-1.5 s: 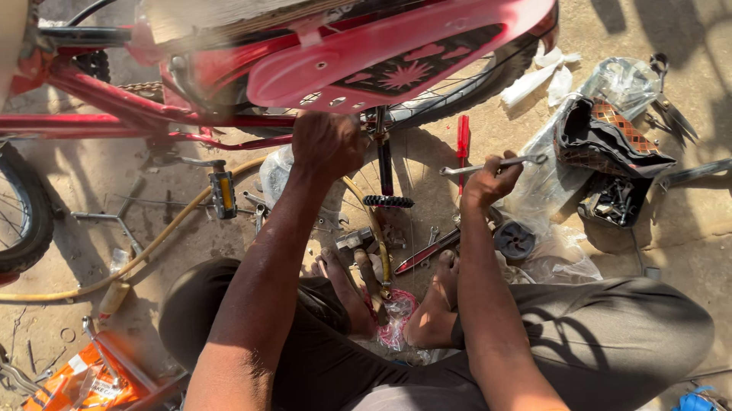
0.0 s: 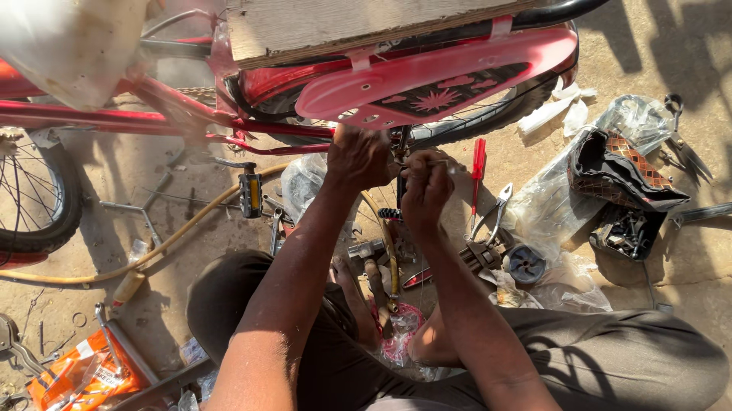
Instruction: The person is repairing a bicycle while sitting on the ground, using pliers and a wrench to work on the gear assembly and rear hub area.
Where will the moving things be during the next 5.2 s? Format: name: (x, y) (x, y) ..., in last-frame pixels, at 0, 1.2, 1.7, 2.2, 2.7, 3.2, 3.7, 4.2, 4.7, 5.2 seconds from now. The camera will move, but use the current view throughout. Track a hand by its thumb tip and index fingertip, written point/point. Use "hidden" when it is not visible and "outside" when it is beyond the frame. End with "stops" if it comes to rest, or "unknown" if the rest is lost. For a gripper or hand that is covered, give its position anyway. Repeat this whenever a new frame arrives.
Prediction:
silver ring wrench: (432, 167) (455, 159) (439, 167) (454, 162) (465, 168) (468, 199) (433, 161) (466, 156) (466, 161) (432, 156)
left hand: (387, 148)/(379, 135) (398, 155)/(373, 148) (392, 156)/(377, 152) (395, 153)/(382, 148) (406, 157)/(387, 134) (409, 140)/(394, 113) (390, 147)/(379, 140) (393, 151)/(385, 135) (399, 144)/(386, 140) (401, 143)/(391, 116)
right hand: (434, 151)/(425, 157) (460, 150)/(446, 156) (459, 149)/(452, 154) (454, 160)/(448, 161) (481, 164)/(467, 167) (483, 167)/(476, 163) (425, 154)/(421, 153) (463, 153)/(450, 155) (470, 147)/(460, 150) (420, 166)/(430, 160)

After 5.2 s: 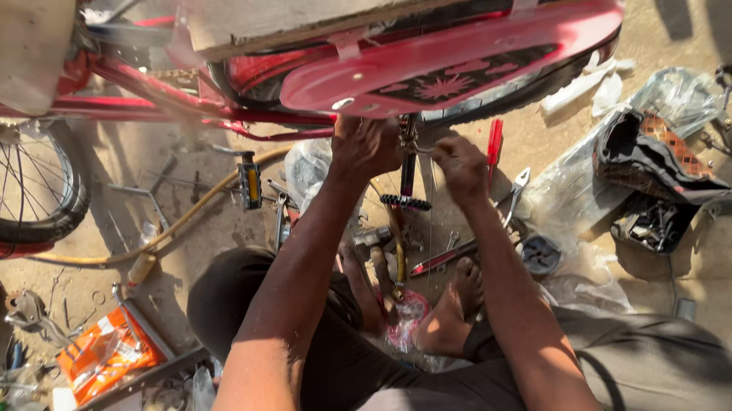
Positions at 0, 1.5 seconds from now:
silver ring wrench: (448, 155) (491, 173)
left hand: (414, 144)/(404, 114) (383, 141)/(385, 139)
right hand: (434, 165)/(445, 159) (420, 175)/(440, 177)

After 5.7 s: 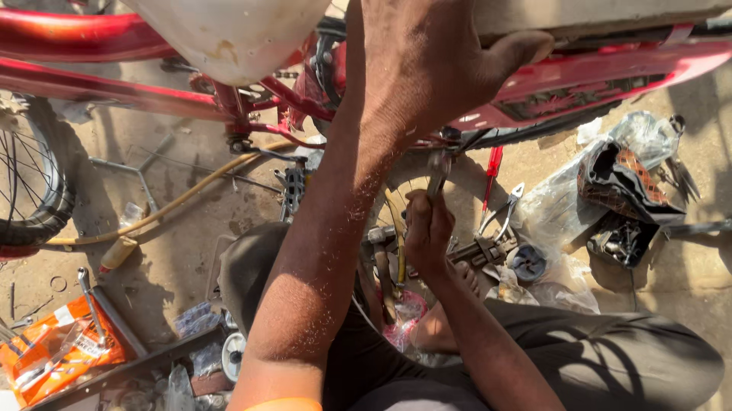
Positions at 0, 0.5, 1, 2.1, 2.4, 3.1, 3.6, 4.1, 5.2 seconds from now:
silver ring wrench: (433, 188) (446, 192) (411, 216) (472, 224) (474, 216) (441, 170) (443, 170) (436, 163) (517, 182)
left hand: (538, 45)/outside (531, 52)/outside (541, 41)/outside (542, 29)/outside (532, 41)/outside (535, 54)/outside (534, 51)/outside (529, 47)/outside (536, 49)/outside
right hand: (422, 200)/(411, 200) (439, 189)/(421, 195) (404, 222)/(397, 215) (465, 232)/(472, 221) (466, 221)/(472, 211) (438, 172)/(429, 173) (432, 171)/(430, 174) (432, 164)/(417, 170) (482, 167)/(488, 172)

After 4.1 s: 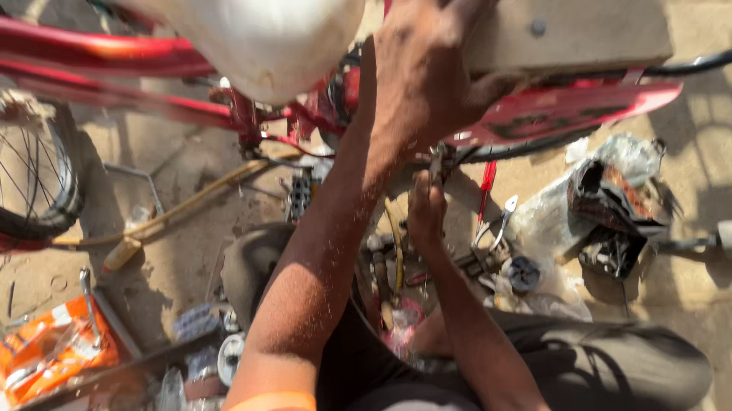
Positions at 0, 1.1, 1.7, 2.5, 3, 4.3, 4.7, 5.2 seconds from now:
silver ring wrench: (436, 177) (515, 191) (477, 188) (517, 171) (465, 183) (523, 185) (528, 170) (467, 189)
left hand: (512, 80)/outside (518, 81)/(485, 4) (512, 74)/outside (513, 82)/outside (505, 84)/outside (504, 76)/outside (507, 83)/outside (500, 88)/outside
right hand: (432, 178)/(418, 184) (479, 182)/(485, 186) (452, 184)/(459, 187) (468, 182)/(475, 184) (448, 193)/(452, 196) (469, 194)/(491, 196) (468, 185)/(477, 182) (455, 196)/(464, 205)

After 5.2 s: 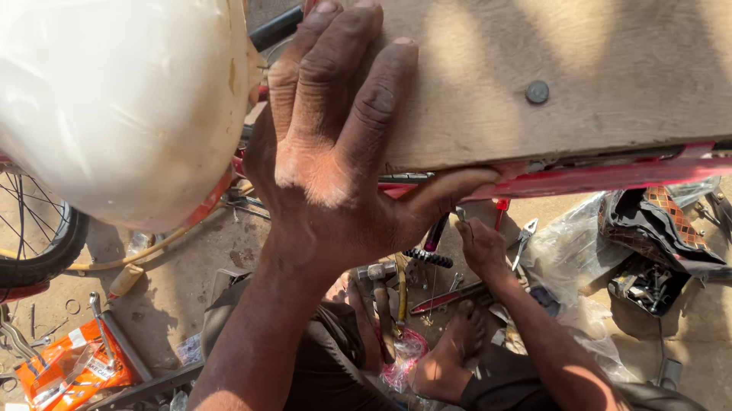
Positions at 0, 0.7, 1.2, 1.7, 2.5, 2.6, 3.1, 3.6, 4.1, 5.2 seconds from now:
silver ring wrench: (467, 228) (498, 233) (488, 251) (538, 261) (500, 254) (500, 254) (500, 254) (500, 254) (486, 252) (515, 247)
left hand: (487, 177)/(408, 41) (487, 182)/(405, 58) (492, 162)/(415, 25) (493, 149)/(425, 14) (470, 148)/(421, 26) (483, 153)/(424, 31) (480, 149)/(399, 34) (492, 156)/(406, 38) (482, 149)/(405, 28) (481, 131)/(406, 16)
right hand: (459, 219)/(469, 228) (461, 190)/(462, 189) (489, 241)/(489, 237) (502, 222)/(507, 222) (360, 274)/(364, 278) (320, 279)/(329, 279) (339, 236)/(345, 244) (363, 254)/(371, 253) (455, 218)/(455, 204) (453, 219)/(472, 221)

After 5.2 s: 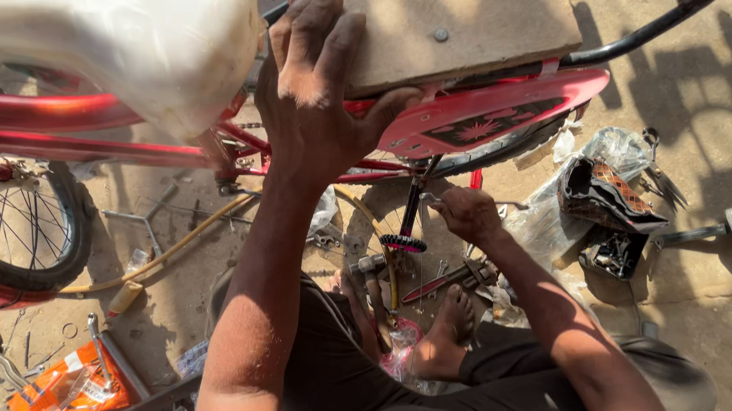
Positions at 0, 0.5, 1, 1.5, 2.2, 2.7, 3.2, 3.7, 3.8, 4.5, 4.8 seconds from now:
silver ring wrench: (475, 203) (487, 194) (447, 194) (482, 217) (469, 204) (454, 195) (459, 225) (488, 207) (486, 203) (461, 198) (451, 196)
left hand: (415, 91)/(354, 20) (407, 124)/(342, 37) (402, 135)/(321, 7) (400, 114)/(323, 8) (392, 147)/(321, 25) (395, 131)/outside (393, 125)/(323, 15) (391, 128)/(323, 19) (393, 129)/(318, 16) (383, 147)/(309, 5) (378, 126)/(314, 16)
right hand: (431, 202)/(447, 202) (474, 196)/(480, 194) (443, 187)/(439, 182) (444, 215)/(443, 205) (498, 213)/(489, 210) (435, 201)/(435, 190) (440, 216)/(440, 208) (448, 211)/(447, 199) (445, 208)/(447, 196) (462, 204)/(456, 195) (438, 201)/(439, 189)

